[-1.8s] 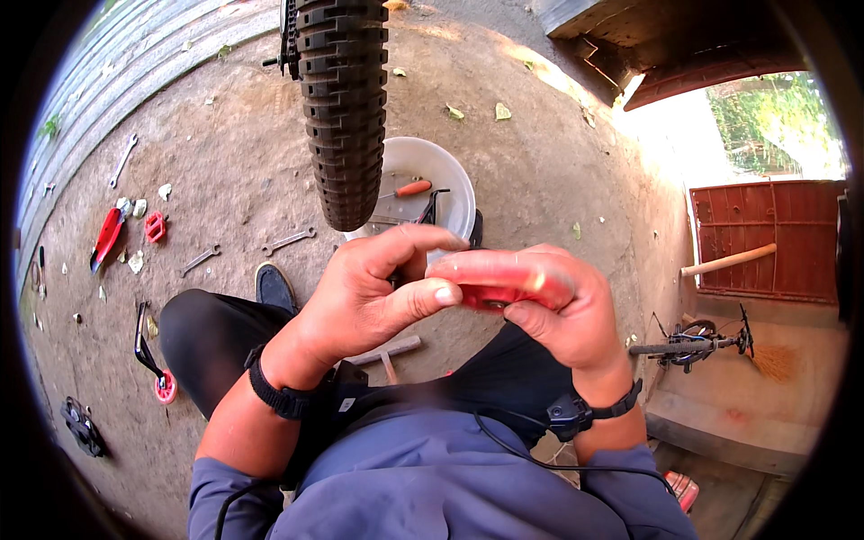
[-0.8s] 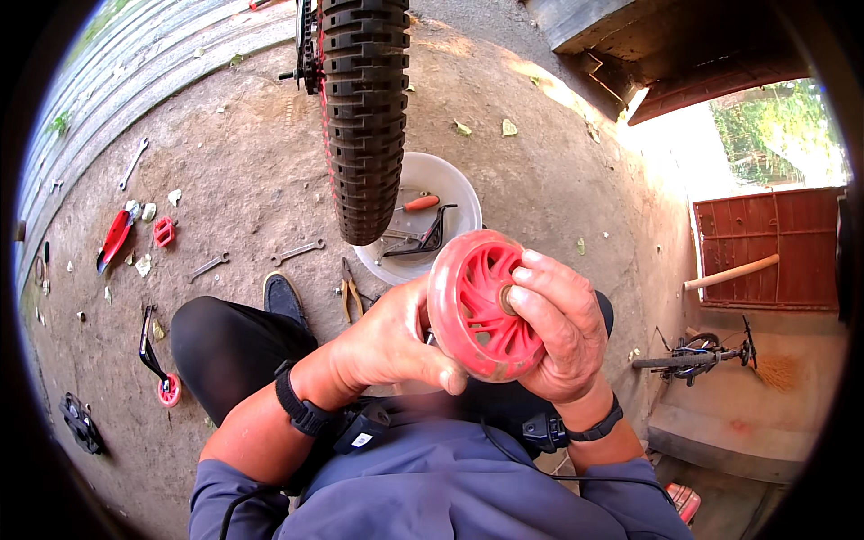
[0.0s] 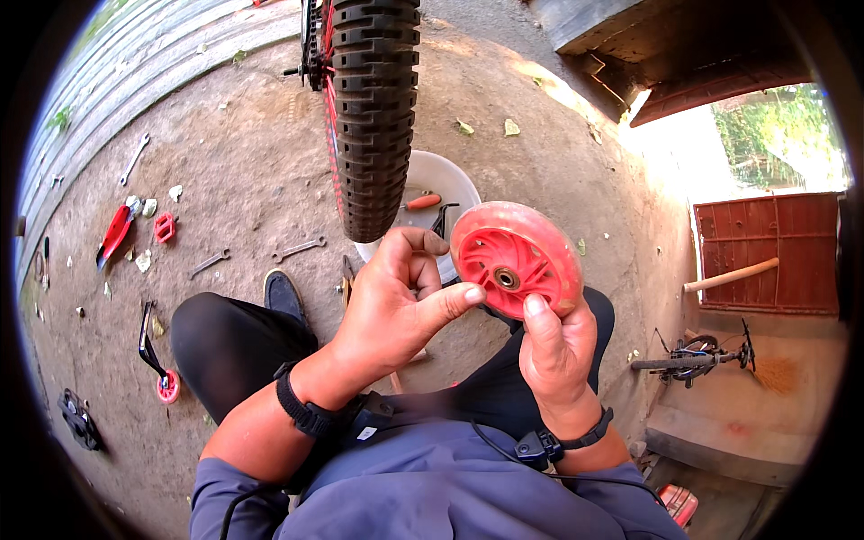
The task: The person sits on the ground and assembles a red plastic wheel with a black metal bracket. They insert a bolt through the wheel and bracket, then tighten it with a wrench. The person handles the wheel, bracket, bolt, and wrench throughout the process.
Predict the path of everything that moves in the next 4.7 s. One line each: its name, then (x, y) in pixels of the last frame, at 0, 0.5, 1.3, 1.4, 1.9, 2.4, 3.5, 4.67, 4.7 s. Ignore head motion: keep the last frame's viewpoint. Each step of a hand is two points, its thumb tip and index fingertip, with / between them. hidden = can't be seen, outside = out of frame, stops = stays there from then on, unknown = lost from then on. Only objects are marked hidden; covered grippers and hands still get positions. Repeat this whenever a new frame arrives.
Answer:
red plastic wheel: (514, 265) (494, 269) (495, 273) (495, 272) (505, 257) (502, 257) (508, 293) (529, 300) (529, 301)
left hand: (478, 293)/(446, 247) (483, 294)/(460, 261) (473, 291)/(423, 214) (477, 290)/(434, 224) (479, 276)/(474, 267) (470, 277)/(472, 274) (475, 301)/(477, 329) (479, 324)/(479, 261) (481, 328)/(487, 265)
right hand: (539, 298)/(520, 238) (512, 303)/(495, 261) (510, 303)/(501, 266) (511, 302)/(501, 263) (541, 274)/(512, 243) (547, 263)/(508, 236) (555, 282)/(517, 269) (523, 317)/(558, 266) (524, 313)/(558, 266)

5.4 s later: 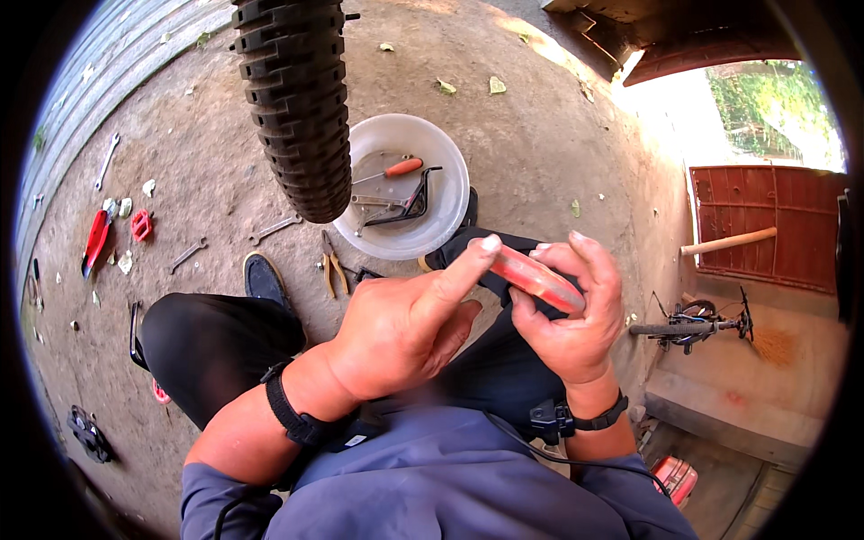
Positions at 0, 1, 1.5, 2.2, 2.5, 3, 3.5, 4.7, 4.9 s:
red plastic wheel: (532, 278) (500, 291) (499, 294) (498, 285) (502, 276) (503, 269) (504, 262) (518, 249) (519, 247)
silver axle bolt: hidden hidden hidden (407, 326) (426, 291) (431, 287) (423, 278) (432, 257) (435, 254)
left hand: (456, 310)/(480, 235) (464, 288)/(458, 289) (461, 281)/(456, 297) (433, 251)/(438, 282) (418, 250)/(436, 257) (424, 281)/(442, 263) (436, 288)/(444, 262) (407, 247)/(433, 248) (410, 254)/(433, 247)
right hand: (524, 282)/(574, 235) (511, 301)/(523, 237) (542, 281)/(518, 245) (549, 266)/(519, 239) (550, 266)/(526, 235) (552, 264)/(529, 231) (554, 257)/(531, 228) (566, 250)/(548, 216) (567, 249)/(550, 216)

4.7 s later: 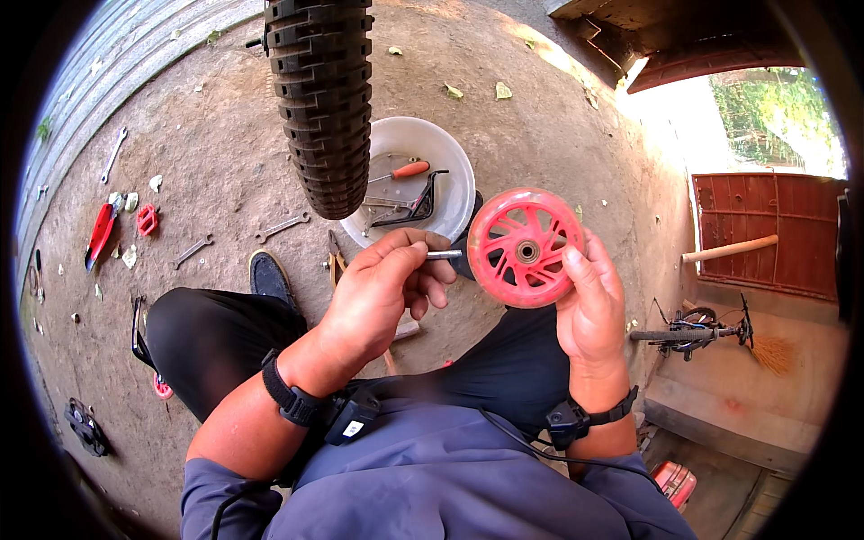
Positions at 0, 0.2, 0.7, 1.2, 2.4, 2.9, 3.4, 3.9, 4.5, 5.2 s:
red plastic wheel: (527, 248) (527, 247) (517, 248) (497, 250) (467, 260) (467, 265) (471, 273) (478, 262) (437, 285) (373, 272)
silver axle bolt: (443, 255) (446, 252) (469, 259) (474, 267) (483, 246) (485, 254) (489, 269) (495, 261) (446, 285) (377, 271)
left hand: (419, 245)/(443, 246) (421, 252)/(444, 245) (448, 263)/(464, 255) (462, 276)/(471, 268) (459, 270)/(468, 253) (459, 274)/(471, 244) (461, 278)/(474, 237) (429, 246)/(473, 238) (431, 289)/(442, 281) (367, 276)/(374, 272)
right hand: (573, 249)/(555, 217) (574, 249)/(557, 217) (558, 252)/(545, 221) (528, 263)/(526, 229) (488, 310)/(486, 279) (487, 315)/(484, 297) (494, 323)/(480, 315) (503, 309)/(489, 299) (512, 268)/(513, 235) (407, 228)/(406, 222)

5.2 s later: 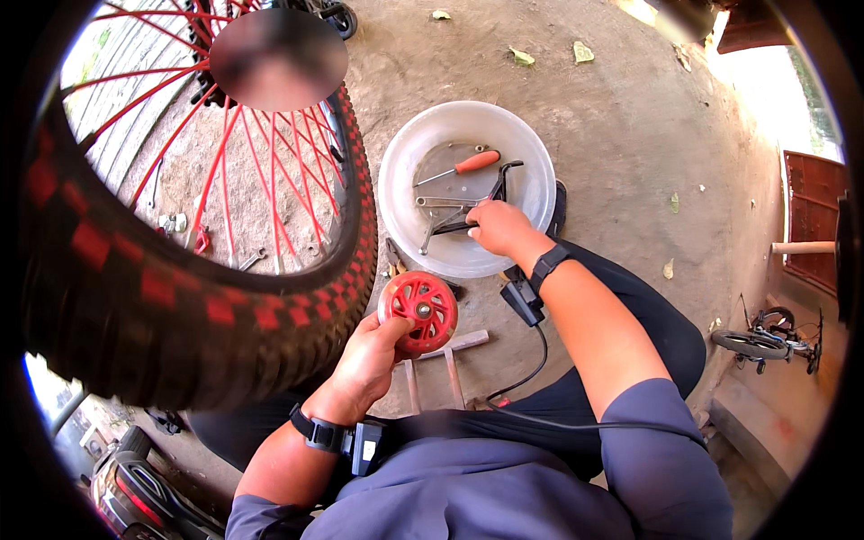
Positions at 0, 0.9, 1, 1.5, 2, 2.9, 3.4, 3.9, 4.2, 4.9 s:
red plastic wheel: (419, 312) (421, 304) (426, 304) (445, 304) (447, 307) (481, 330) (476, 334) (462, 314) (463, 305) (466, 302)
silver axle bolt: (424, 310) (428, 303) (432, 301) (453, 301) (454, 303) (492, 334) (487, 341) hidden hidden hidden
black metal bracket: (491, 200) (487, 217) (478, 228) (539, 220) (598, 264) (590, 317) (590, 314) (583, 311) (588, 324) (549, 410)
left hand: (410, 319)/(421, 310) (412, 313)/(423, 304) (417, 310)/(429, 302) (437, 311)/(449, 305) (439, 313)/(450, 308) (474, 357)/(487, 330) (477, 363)/(489, 320) (470, 346)/(474, 307) (469, 338)/(464, 304) (461, 336)/(468, 293)
right hand: (472, 233)/(473, 224) (477, 238)/(479, 235) (477, 239)/(478, 229) (526, 223)/(528, 226) (619, 192)/(614, 200) (655, 218)/(646, 223) (660, 223)/(643, 227) (625, 252)/(610, 242) (617, 278)/(604, 239) (549, 412)/(554, 363)

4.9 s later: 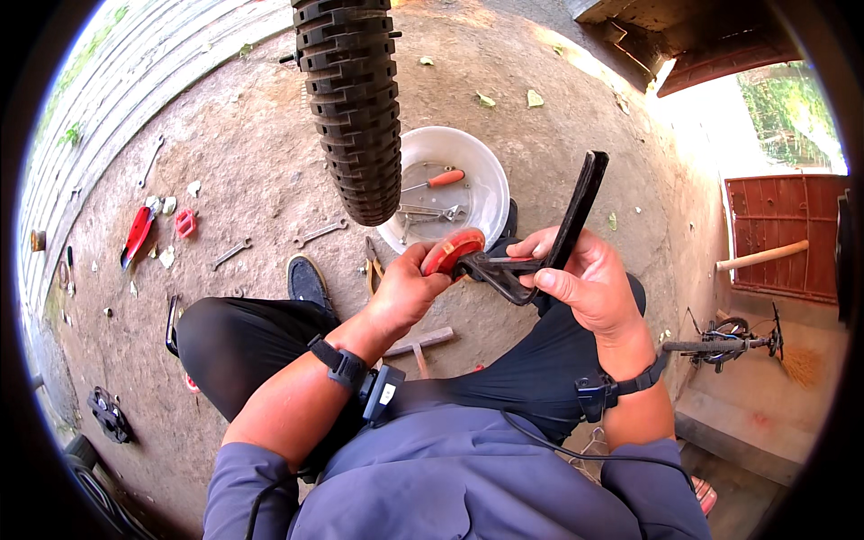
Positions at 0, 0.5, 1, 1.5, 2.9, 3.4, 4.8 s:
red plastic wheel: (454, 255) (464, 267) (471, 251) (466, 272) (458, 282) (443, 281) (411, 256)
black metal bracket: (543, 266) (561, 271) (572, 238) (569, 264) (543, 242) (522, 238) (430, 199)
left hand: (451, 281)/(453, 253) (457, 288)/(475, 256) (452, 273)/(457, 241) (463, 292)/(483, 259) (466, 290)/(464, 270) (454, 285)/(448, 268) (410, 259)/(410, 239)
right hand: (543, 275)/(536, 249) (563, 261)/(560, 246) (599, 181)/(591, 185) (636, 175)/(598, 197) (581, 179)/(562, 190) (554, 181)/(538, 193) (468, 197)/(466, 195)

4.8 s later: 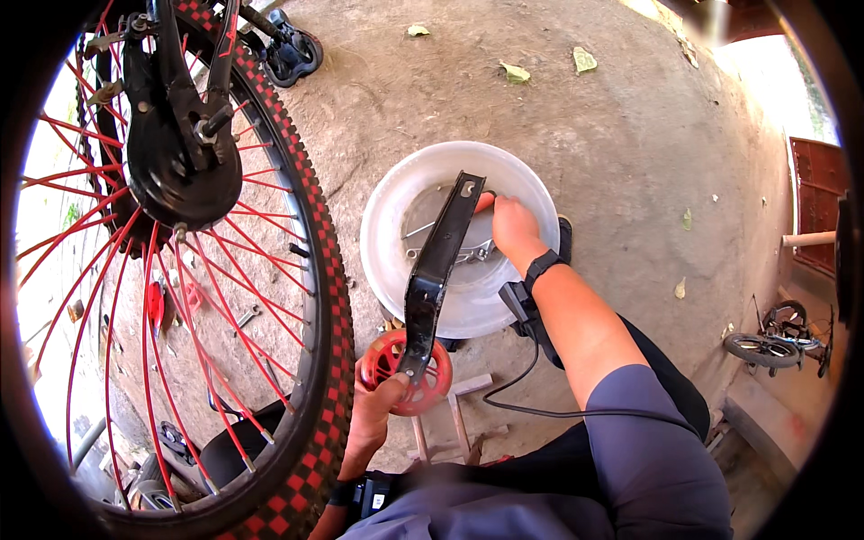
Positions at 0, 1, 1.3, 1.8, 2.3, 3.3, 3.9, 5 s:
red plastic wheel: (406, 371) (450, 429) (447, 453) (424, 454) (411, 445) (388, 512) (405, 496) (415, 525)
silver axle bolt: (410, 371) hidden hidden (446, 455) hidden hidden hidden hidden
black metal bracket: (431, 278) (522, 372) (535, 421) (511, 425) (504, 419) (497, 492) (498, 510) (485, 533)
small metal nut: hidden hidden hidden hidden hidden hidden (491, 527) outside
left hand: (403, 379)/(406, 341) (457, 433)/(471, 404) (456, 462)/(473, 430) (438, 478)/(442, 433) (448, 472)/(418, 432) (429, 495)/(369, 538) (434, 483)/(395, 515) (434, 511)/outside
right hand: (503, 213)/(501, 208) (565, 414)/(549, 394) (517, 439)/(529, 418) (549, 388)/(549, 406) (550, 382)/(546, 403) (527, 463)/(512, 468) (491, 515)/(485, 485) outside

